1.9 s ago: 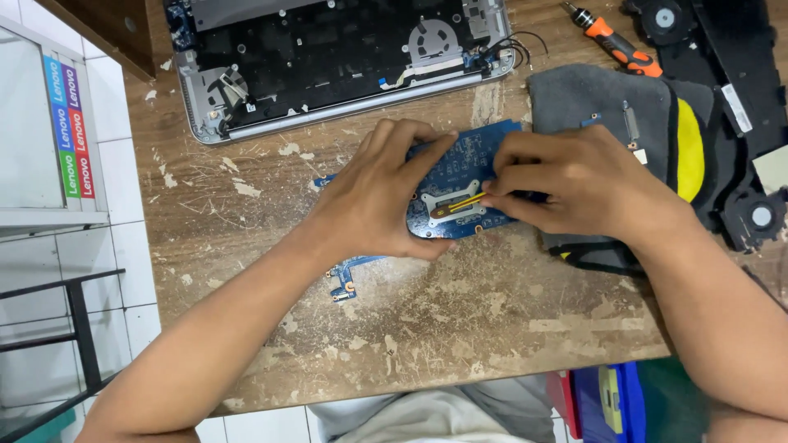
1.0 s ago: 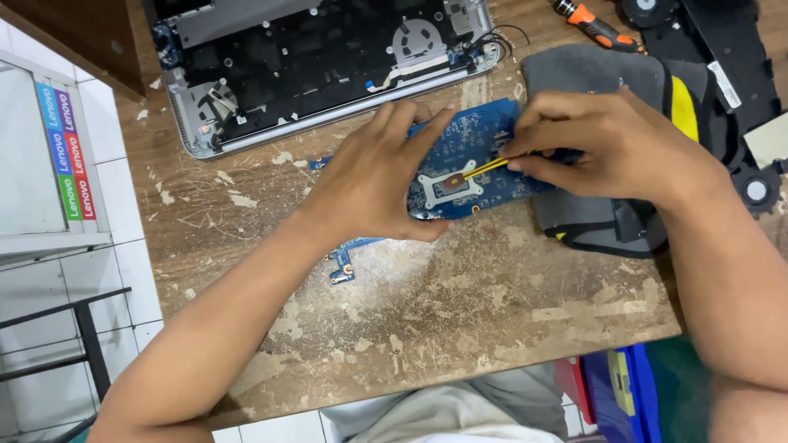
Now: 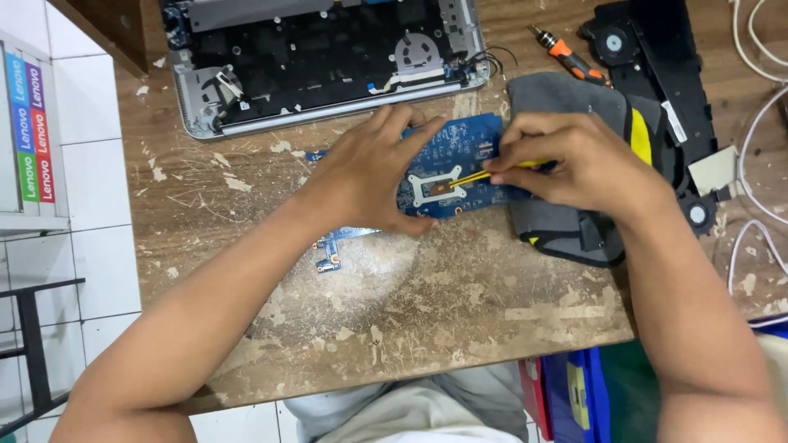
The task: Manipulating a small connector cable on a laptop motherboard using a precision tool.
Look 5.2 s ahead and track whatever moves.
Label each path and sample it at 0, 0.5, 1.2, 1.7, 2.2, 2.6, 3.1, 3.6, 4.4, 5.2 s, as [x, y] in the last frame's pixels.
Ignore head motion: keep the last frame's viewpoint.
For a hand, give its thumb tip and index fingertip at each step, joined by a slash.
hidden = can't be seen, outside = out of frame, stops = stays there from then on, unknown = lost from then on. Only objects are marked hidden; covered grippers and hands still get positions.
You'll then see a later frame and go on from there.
small yellow-handled brush: [484, 174] [463, 176] [506, 160] [471, 180] [479, 181] [460, 194] [468, 190] [458, 194] [479, 157] [457, 181]
right hand: [496, 182]/[487, 172] [481, 181]/[473, 175] [507, 155]/[526, 151] [476, 176]/[495, 170] [483, 179]/[507, 169] [466, 190]/[489, 181] [474, 185]/[496, 178] [465, 193]/[482, 183] [482, 157]/[507, 149] [464, 174]/[490, 175]

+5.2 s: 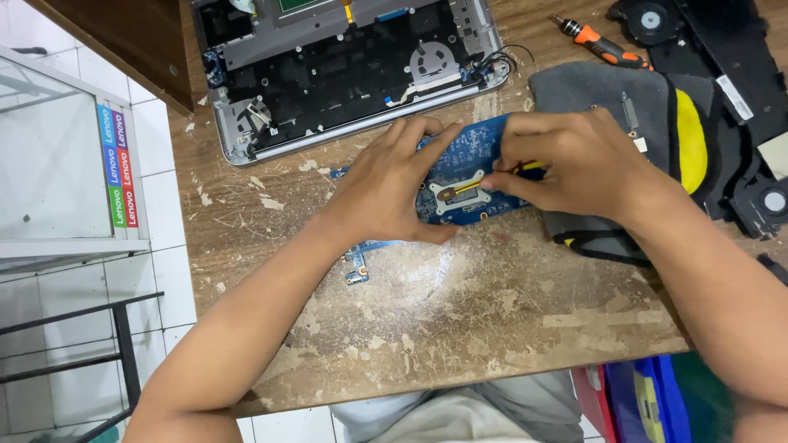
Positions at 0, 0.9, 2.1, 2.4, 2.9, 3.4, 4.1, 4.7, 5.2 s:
small yellow-handled brush: [480, 183] [475, 175] [502, 169] [509, 185] [497, 172] [509, 186] [474, 187] [481, 195] [481, 177]
right hand: [486, 176]/[515, 175] [481, 169]/[506, 164] [508, 165]/[536, 160] [519, 182]/[549, 178] [505, 169]/[533, 165] [519, 183]/[550, 179] [479, 185]/[505, 177] [489, 191]/[515, 185] [488, 173]/[520, 168]

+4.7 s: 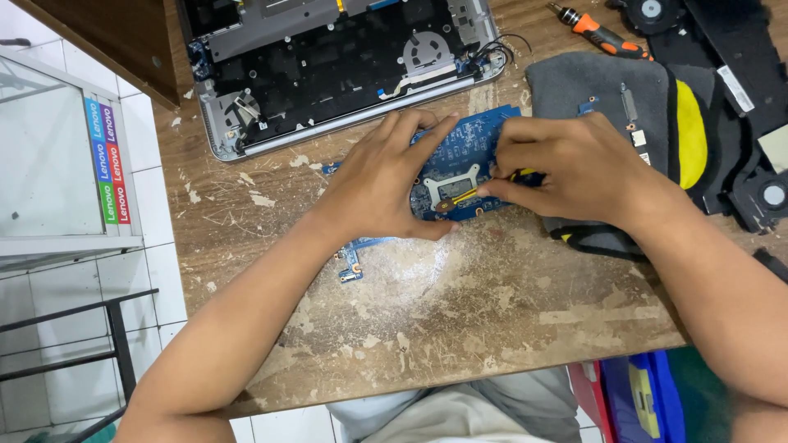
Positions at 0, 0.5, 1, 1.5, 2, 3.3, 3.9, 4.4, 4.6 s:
small yellow-handled brush: [477, 191] [476, 173] [477, 180] [481, 176] [491, 186] [491, 173] [474, 184] [484, 191] [497, 188]
right hand: [485, 186]/[511, 180] [483, 169]/[516, 162] [484, 176]/[519, 167] [488, 172]/[520, 167] [501, 182]/[527, 174] [499, 172]/[530, 165] [483, 182]/[509, 172] [489, 182]/[515, 174] [508, 180]/[537, 171]

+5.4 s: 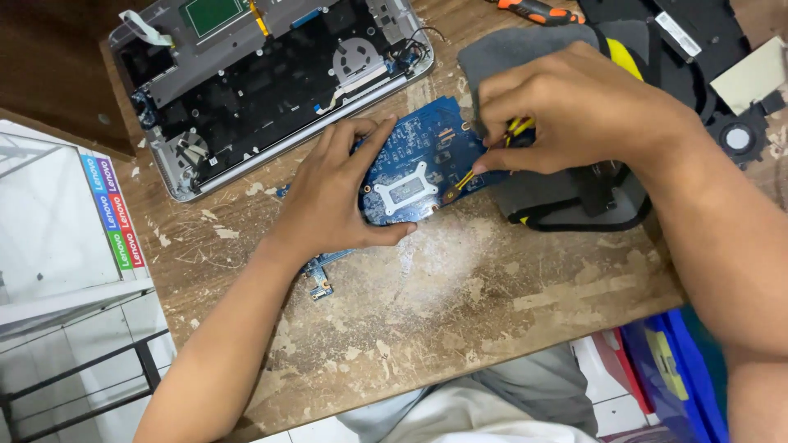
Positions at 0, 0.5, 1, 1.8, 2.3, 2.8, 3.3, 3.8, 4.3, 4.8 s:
small yellow-handled brush: [472, 174] [482, 166] [478, 148] [490, 145] [485, 147] [486, 179] [488, 180] [433, 152] [419, 165] [411, 169]
blue laptop motherboard: [404, 176] [403, 175] [404, 175] [404, 175] [402, 175] [402, 177] [402, 175] [399, 181] [384, 189] [392, 186]
left hand: [410, 227]/[393, 119] [409, 231]/[391, 118] [409, 229]/[394, 116] [407, 228]/[392, 116] [408, 232]/[394, 117] [411, 236]/[389, 117] [415, 233]/[393, 115] [418, 230]/[390, 119] [342, 207]/[351, 140] [309, 189]/[343, 163]
right hand: [480, 164]/[511, 142] [490, 161]/[534, 142] [486, 142]/[519, 121] [500, 140]/[541, 121] [494, 146]/[529, 130] [493, 176]/[525, 156] [497, 177]/[527, 160] [434, 152]/[455, 145] [423, 168]/[440, 156] [420, 177]/[428, 162]

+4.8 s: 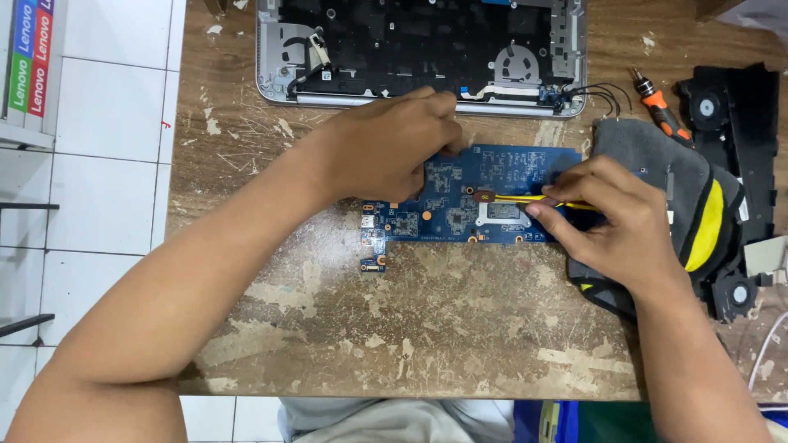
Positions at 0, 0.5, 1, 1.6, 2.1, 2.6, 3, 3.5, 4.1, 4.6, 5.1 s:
small yellow-handled brush: [524, 198] [542, 195] [566, 186] [562, 190] [536, 200] [507, 188] [507, 231] [509, 205] [521, 212] [516, 202] [517, 190]
blue laptop motherboard: [495, 203] [505, 203] [539, 199] [545, 216] [537, 218] [520, 218] [522, 213] [516, 221] [522, 222] [523, 216] [527, 214]
left hand: [410, 162]/[455, 156] [420, 179]/[452, 165] [467, 149]/[499, 136] [503, 160]/[536, 185] [486, 130]/[533, 186] [483, 118]/[529, 180] [477, 116]/[545, 178] [481, 113]/[533, 183] [482, 110]/[534, 176] [488, 111]/[533, 177] [495, 116]/[533, 174]
right hand: [528, 210]/[547, 201] [544, 203]/[562, 198] [567, 192]/[594, 190] [569, 194]/[592, 192] [544, 205]/[564, 205] [514, 193]/[535, 195] [514, 230]/[534, 234] [517, 207]/[533, 212] [530, 215]/[545, 216] [521, 204]/[541, 211] [522, 192]/[539, 195]

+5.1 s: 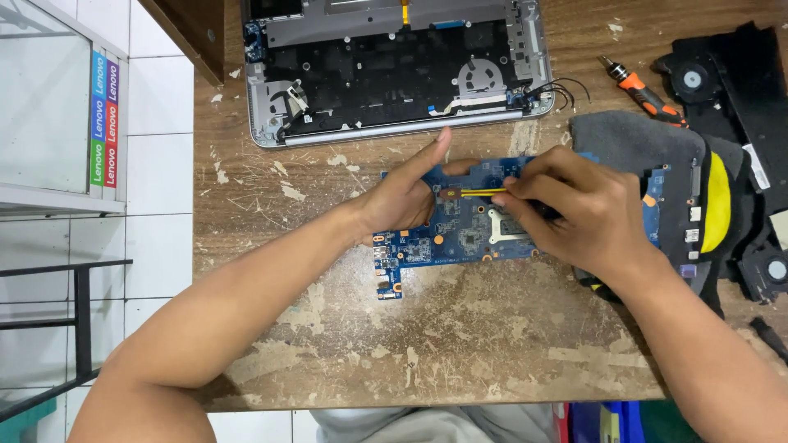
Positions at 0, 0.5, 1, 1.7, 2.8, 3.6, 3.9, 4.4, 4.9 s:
small yellow-handled brush: [490, 192] [497, 211] [500, 201] [494, 212] [501, 197] [505, 204] [491, 213] [487, 208] [503, 189]
right hand: [494, 193]/[512, 194] [503, 213]/[523, 210] [508, 201]/[522, 200] [500, 215]/[518, 210] [509, 201]/[526, 199] [510, 206]/[530, 203] [494, 219]/[514, 215] [492, 209]/[512, 209] [509, 191]/[528, 192]

